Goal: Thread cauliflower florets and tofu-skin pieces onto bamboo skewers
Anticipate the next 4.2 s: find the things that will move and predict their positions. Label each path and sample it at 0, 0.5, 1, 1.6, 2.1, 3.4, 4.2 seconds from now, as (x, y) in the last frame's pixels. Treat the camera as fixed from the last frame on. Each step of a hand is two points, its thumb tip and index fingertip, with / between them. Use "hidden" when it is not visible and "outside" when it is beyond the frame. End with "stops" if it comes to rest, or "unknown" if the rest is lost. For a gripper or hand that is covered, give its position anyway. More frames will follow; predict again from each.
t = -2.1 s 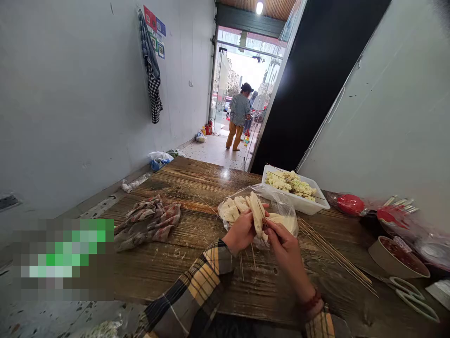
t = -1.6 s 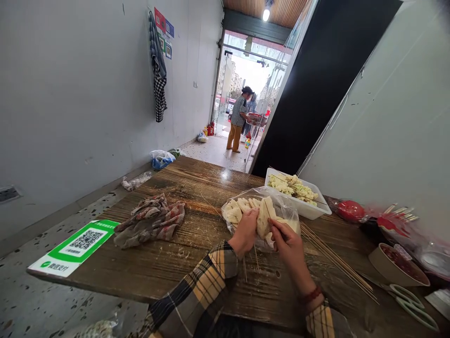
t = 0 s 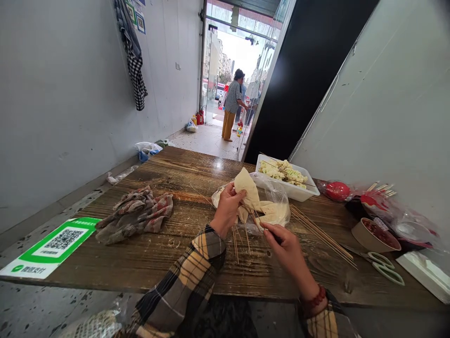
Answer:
pale half-round tofu-skin piece: (247, 189) (249, 188) (250, 191) (252, 196) (252, 198) (255, 203) (253, 203)
left hand: (250, 191)/(244, 183) (252, 192)/(247, 185) (253, 193)/(248, 187) (251, 195)/(250, 191) (253, 197)/(252, 192) (254, 195)/(251, 193) (251, 195)/(249, 193)

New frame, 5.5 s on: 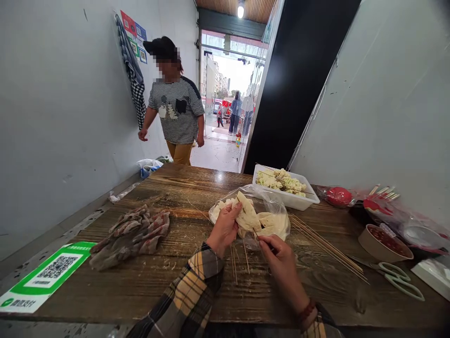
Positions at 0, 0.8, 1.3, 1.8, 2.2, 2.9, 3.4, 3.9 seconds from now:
pale half-round tofu-skin piece: (247, 212) (258, 215) (240, 207) (243, 208) (250, 206) stops
thin bamboo skewer: (256, 237) (268, 234) (250, 226) (253, 221) (261, 234) (261, 234) hidden hidden
left hand: (244, 204)/(247, 202) (219, 193)/(221, 194) (217, 194)/(218, 194) (219, 194)/(221, 194) (231, 193)/(233, 194) (237, 197)/(237, 197) (262, 223)/(263, 226) (270, 236)/(266, 230)
right hand: (261, 242)/(256, 241) (272, 241)/(269, 240) (250, 221)/(246, 223) (251, 222)/(248, 224) (307, 235)/(301, 235) (307, 234)/(307, 236) (313, 229)/(309, 224) (312, 229)/(308, 223)

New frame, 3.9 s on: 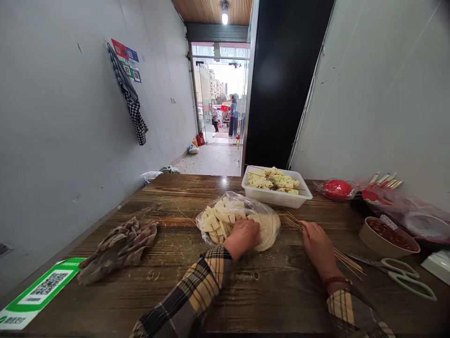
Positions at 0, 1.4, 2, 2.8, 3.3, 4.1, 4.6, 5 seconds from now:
pale half-round tofu-skin piece: (264, 236) (225, 213) (229, 221) (223, 215) (221, 213) (222, 212) (224, 216) (227, 218)
thin bamboo skewer: (300, 223) (293, 221) (263, 228) (243, 246) (240, 249) (241, 245) (237, 239) (239, 241)
left hand: (257, 239)/(255, 233) (222, 210)/(232, 201) (229, 215)/(230, 204) (224, 212)/(222, 207) (222, 211)/(218, 207) (226, 214)/(222, 209) (225, 213)/(222, 210) (227, 215)/(227, 211)
right hand: (302, 228)/(298, 223) (296, 231)/(293, 221) (265, 238)/(258, 227) (245, 253)/(241, 248) (243, 258)/(237, 250) (242, 249)/(237, 245) (239, 245)/(234, 241) (241, 248)/(236, 241)

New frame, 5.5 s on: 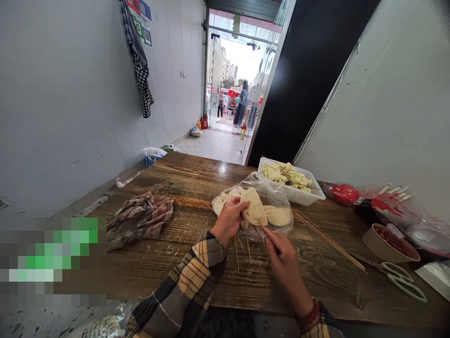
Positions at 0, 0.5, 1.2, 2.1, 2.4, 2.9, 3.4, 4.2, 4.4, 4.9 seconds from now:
pale half-round tofu-skin piece: (254, 207) (255, 207) (258, 208) (259, 214) (260, 214) (260, 213) (258, 215) (257, 214) (256, 213) (259, 210)
left hand: (252, 203)/(249, 199) (253, 203)/(248, 200) (258, 206)/(251, 203) (257, 207)/(254, 202) (257, 208)/(256, 204) (260, 206)/(254, 204) (254, 199)/(254, 203) (255, 202)/(255, 203) (255, 202)/(256, 203) (256, 200)/(260, 201)
right hand: (267, 240)/(259, 227) (268, 241)/(260, 229) (266, 231)/(265, 231) (269, 240)/(263, 239) (269, 238)/(264, 239) (268, 233)/(264, 238) (267, 236)/(262, 238) (267, 234)/(263, 237) (266, 231)/(262, 236) (266, 227)/(263, 234)

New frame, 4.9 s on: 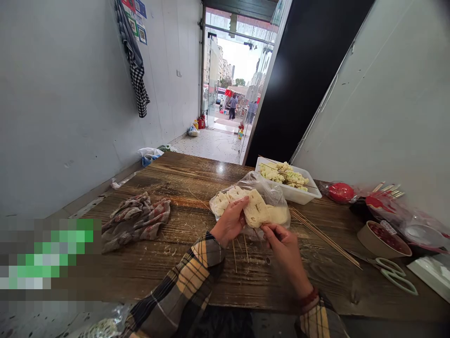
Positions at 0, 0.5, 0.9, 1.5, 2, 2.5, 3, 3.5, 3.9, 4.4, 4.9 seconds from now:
pale half-round tofu-skin piece: (256, 209) (246, 204) (246, 203) (262, 204) (241, 193) stops
thin bamboo skewer: (262, 225) (259, 234) (257, 231) (273, 226) (250, 211) (255, 225) (255, 225) (255, 225) hidden hidden hidden
left hand: (253, 199)/(257, 200) (245, 194)/(248, 193) (245, 194)/(248, 193) (230, 183)/(231, 185) (215, 180)/(217, 182) (222, 181)/(223, 183) (239, 185)/(240, 185) (240, 186)/(241, 186) (263, 205)/(266, 208) (271, 217)/(269, 212) unknown
right hand: (263, 226)/(260, 233) (264, 241)/(258, 237) (262, 237)/(256, 234) (279, 233)/(273, 232) (250, 211)/(246, 213) (275, 227)/(272, 232) (314, 227)/(310, 225) (310, 224)/(310, 227) (312, 220)/(310, 221) (311, 222)/(307, 218) (312, 222)/(308, 218)

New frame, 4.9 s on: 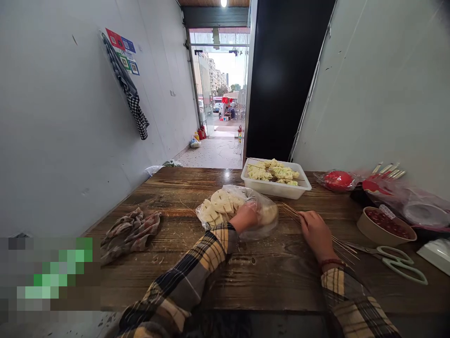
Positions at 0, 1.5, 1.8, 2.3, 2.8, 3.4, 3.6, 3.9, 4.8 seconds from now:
pale half-round tofu-skin piece: hidden (235, 208) (237, 204) (231, 217) (213, 202) (213, 201) (212, 201) (213, 202) (221, 209)
thin bamboo skewer: (298, 215) (259, 214) (248, 212) (243, 208) (244, 222) (239, 227) stops
right hand: (299, 217)/(296, 214) (245, 213)/(250, 208) (234, 212)/(239, 210) (232, 213)/(233, 212) (248, 225)/(247, 223) (243, 237)/(238, 227) (243, 237)/(237, 227) (242, 235)/(237, 226) (237, 233)/(234, 228)

